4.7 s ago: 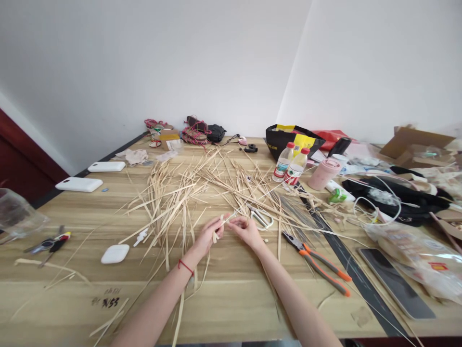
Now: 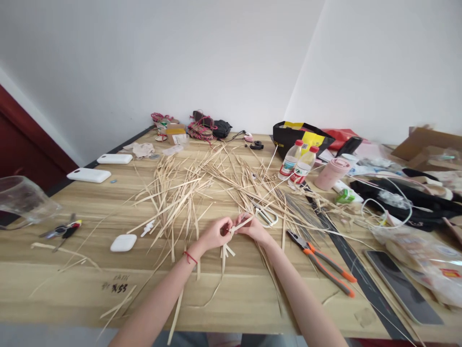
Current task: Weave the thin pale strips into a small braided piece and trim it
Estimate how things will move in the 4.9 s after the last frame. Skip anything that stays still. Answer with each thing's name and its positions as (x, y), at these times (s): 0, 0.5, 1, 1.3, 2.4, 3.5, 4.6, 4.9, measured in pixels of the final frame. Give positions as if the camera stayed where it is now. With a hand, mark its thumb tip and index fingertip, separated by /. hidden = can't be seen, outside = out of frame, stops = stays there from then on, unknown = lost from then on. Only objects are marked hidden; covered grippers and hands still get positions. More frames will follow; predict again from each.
small braided piece of pale strips: (230, 236) (232, 233) (235, 229) (239, 214) (240, 213) (251, 203) (231, 230) (233, 227)
long loose pale strip: (180, 299) (180, 299) (180, 299) (180, 299) (191, 294) hidden hidden hidden
left hand: (232, 233)/(231, 233) (237, 231)/(235, 232) (228, 225)/(226, 225) (190, 197)/(194, 195) (221, 214)/(218, 233) (230, 212)/(224, 196) (235, 227)/(234, 229) (235, 224)/(233, 226)
right hand: (235, 233)/(239, 224) (238, 233)/(242, 223) (242, 226)/(246, 218) (249, 214)/(255, 211) (250, 212)/(258, 209) (265, 206)/(272, 205) (238, 232)/(244, 226) (240, 228)/(243, 223)

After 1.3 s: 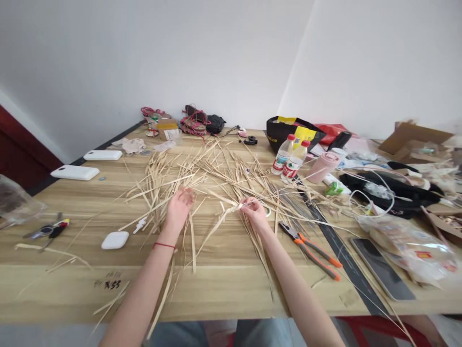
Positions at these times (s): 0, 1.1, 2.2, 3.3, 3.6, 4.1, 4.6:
small braided piece of pale strips: (233, 208) (234, 208) (244, 198) (225, 224) (227, 221) stops
long loose pale strip: (166, 291) (180, 286) hidden hidden hidden hidden hidden
left hand: (184, 193)/(187, 191) (214, 209)/(212, 227) (224, 207)/(218, 191) (229, 221)/(228, 223) (229, 218)/(227, 220) (227, 218)/(226, 220) (225, 218)/(224, 218)
right hand: (242, 208)/(248, 205) (243, 206)/(251, 203) (258, 199)/(265, 199) (231, 226)/(237, 220) (234, 221)/(237, 217) (233, 219)/(238, 215) (232, 218)/(234, 216)

